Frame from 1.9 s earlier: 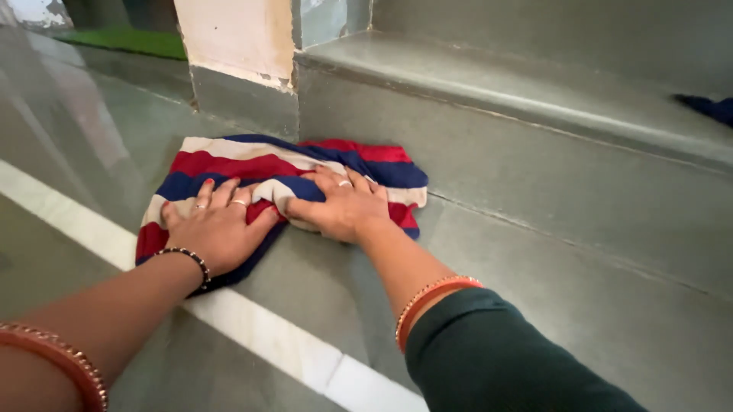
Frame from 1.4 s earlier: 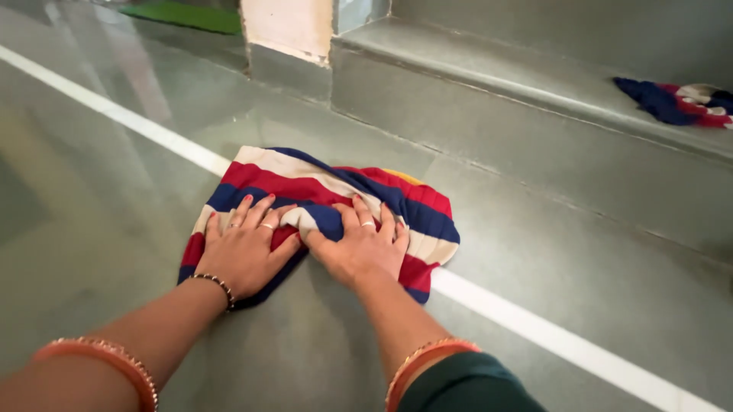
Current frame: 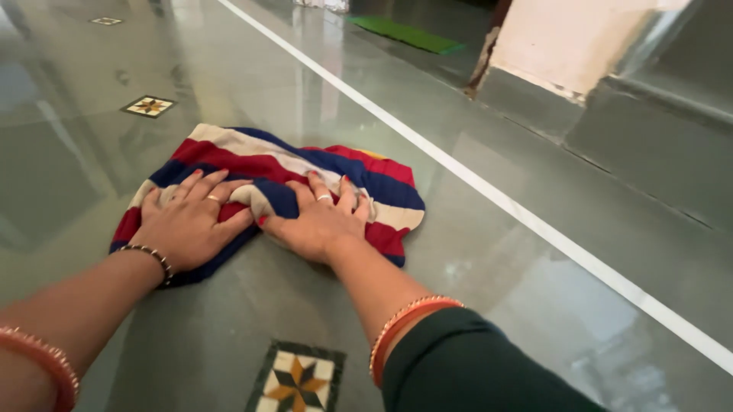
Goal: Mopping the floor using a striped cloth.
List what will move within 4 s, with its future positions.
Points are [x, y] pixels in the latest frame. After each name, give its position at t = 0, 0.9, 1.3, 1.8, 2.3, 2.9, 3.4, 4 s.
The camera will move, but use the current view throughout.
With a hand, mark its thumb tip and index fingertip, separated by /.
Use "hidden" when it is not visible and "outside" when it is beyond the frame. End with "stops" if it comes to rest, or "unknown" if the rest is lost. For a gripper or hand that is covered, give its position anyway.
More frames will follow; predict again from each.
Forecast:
red, navy and cream striped cloth: [269, 191] [259, 190] [262, 191] [234, 187] [233, 184] [234, 182] [236, 236] [225, 188]
left hand: [249, 218]/[238, 183] [240, 220]/[226, 184] [242, 228]/[230, 188] [220, 212]/[205, 177] [217, 209]/[193, 177] [212, 230]/[192, 183] [236, 223]/[225, 177] [201, 234]/[199, 194]
right hand: [263, 226]/[292, 183] [249, 228]/[279, 182] [254, 234]/[274, 185] [227, 229]/[251, 178] [228, 226]/[254, 176] [230, 235]/[246, 183] [230, 230]/[227, 176] [227, 224]/[222, 184]

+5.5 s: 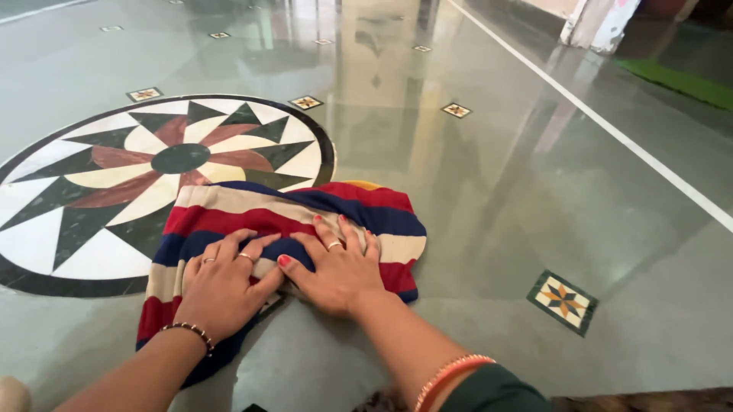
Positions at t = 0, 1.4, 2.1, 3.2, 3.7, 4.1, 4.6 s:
red, navy and cream striped cloth: [278, 250] [262, 266] [265, 253] [258, 255] [245, 259] [228, 247] [226, 237]
left hand: [279, 271]/[273, 236] [269, 285]/[252, 251] [270, 273]/[259, 237] [260, 278]/[232, 250] [260, 279]/[237, 244] [233, 264]/[199, 237] [232, 253]/[191, 230]
right hand: [284, 264]/[300, 234] [273, 276]/[281, 246] [277, 260]/[285, 229] [265, 270]/[272, 237] [262, 276]/[265, 237] [248, 257]/[246, 225] [241, 247]/[241, 215]

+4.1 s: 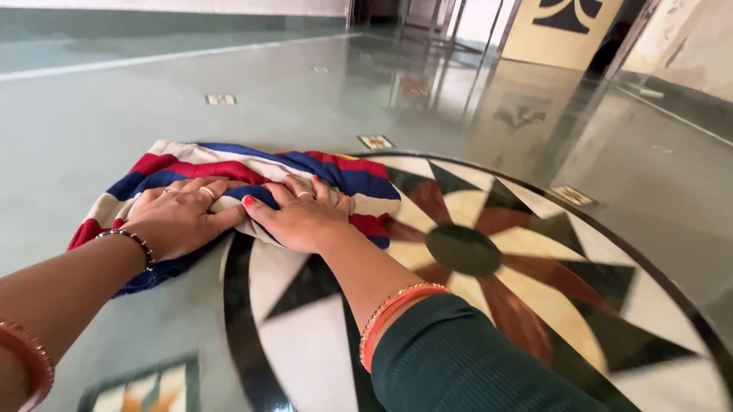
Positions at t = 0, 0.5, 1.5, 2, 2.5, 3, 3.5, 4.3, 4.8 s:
red, navy and cream striped cloth: [240, 197] [243, 186] [244, 233] [226, 233] [254, 201] [258, 161] [242, 331] [229, 239] [220, 239]
left hand: [238, 215]/[224, 183] [241, 202]/[220, 173] [229, 285]/[237, 210] [165, 195]/[183, 180] [168, 105]/[191, 87] [183, 50]/[208, 32] [205, 180]/[224, 163] [265, 197]/[278, 168] [272, 189]/[281, 162]
right hand: [247, 206]/[267, 184] [248, 196]/[268, 174] [266, 286]/[272, 211] [288, 200]/[304, 202] [304, 128]/[319, 127] [314, 72]/[348, 66] [289, 198]/[298, 162] [275, 184]/[295, 166] [286, 176]/[298, 158]

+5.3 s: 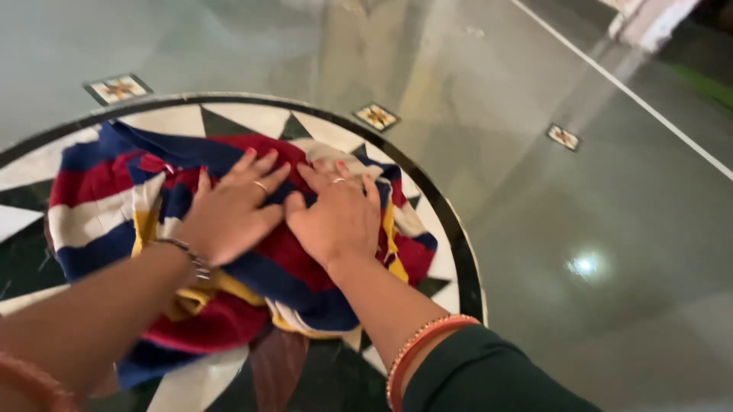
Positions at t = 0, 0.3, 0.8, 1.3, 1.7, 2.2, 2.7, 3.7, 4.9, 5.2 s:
red, navy and cream striped cloth: [243, 243] [252, 236] [249, 231] [251, 245] [250, 236] [250, 237] [262, 231] [266, 238] [262, 235] [267, 237]
left hand: [275, 209]/[279, 166] [280, 220]/[281, 165] [280, 225]/[279, 171] [285, 224]/[287, 167] [286, 220]/[288, 165] [276, 219]/[254, 166] [283, 213]/[271, 156] [284, 214]/[278, 158] [280, 216]/[263, 165] [283, 220]/[268, 165]
right hand: [293, 195]/[304, 167] [275, 206]/[291, 161] [277, 206]/[295, 161] [280, 207]/[297, 163] [280, 198]/[299, 158] [277, 208]/[288, 172] [285, 201]/[298, 161] [286, 196]/[298, 160] [286, 200]/[291, 168] [289, 202]/[295, 164]

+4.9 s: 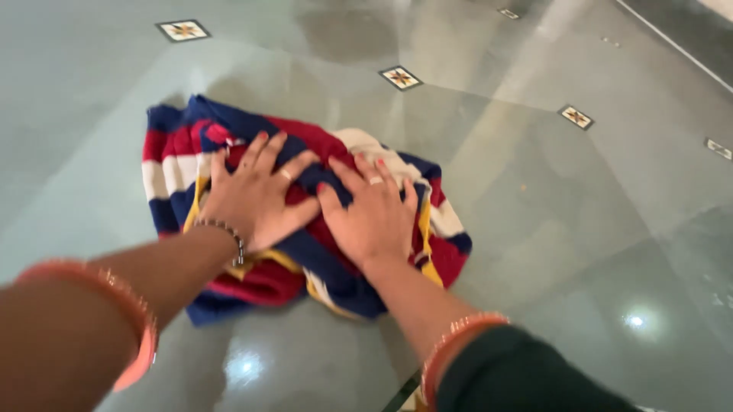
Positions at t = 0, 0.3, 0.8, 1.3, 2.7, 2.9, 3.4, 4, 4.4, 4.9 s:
red, navy and cream striped cloth: [298, 215] [309, 208] [302, 216] [298, 218] [305, 206] [311, 203] [338, 207] [329, 211] [327, 216] [324, 216]
left hand: [315, 202]/[310, 151] [318, 206]/[314, 152] [320, 204]/[319, 152] [325, 197]/[324, 146] [317, 190]/[309, 143] [320, 188]/[315, 141] [340, 199]/[338, 149] [338, 196]/[331, 148] [343, 194]/[335, 148] [339, 196]/[329, 149]
right hand: [323, 188]/[333, 158] [326, 191]/[338, 155] [325, 190]/[337, 157] [328, 185]/[341, 150] [325, 178]/[332, 151] [329, 177]/[337, 148] [346, 182]/[356, 153] [342, 186]/[348, 154] [349, 185]/[351, 155] [350, 183]/[352, 156]

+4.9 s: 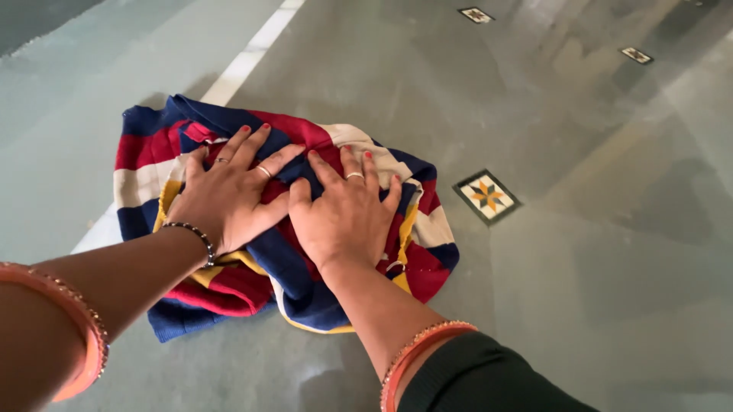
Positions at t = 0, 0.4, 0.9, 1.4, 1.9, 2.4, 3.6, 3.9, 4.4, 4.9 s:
red, navy and cream striped cloth: [281, 220] [270, 223] [257, 233] [285, 212] [272, 220] [275, 226] [280, 225] [280, 225] [263, 217] [255, 216]
left hand: [298, 199]/[296, 148] [291, 197]/[289, 146] [268, 209]/[271, 155] [297, 204]/[300, 146] [298, 205]/[298, 144] [299, 198]/[296, 140] [278, 207]/[273, 153] [280, 205]/[276, 151] [288, 193]/[278, 133] [283, 197]/[272, 135]
right hand: [305, 185]/[315, 156] [299, 184]/[309, 155] [277, 199]/[291, 163] [301, 190]/[314, 154] [299, 190]/[311, 153] [297, 187]/[306, 151] [287, 196]/[295, 162] [288, 194]/[294, 158] [291, 182]/[299, 148] [287, 183]/[291, 150]

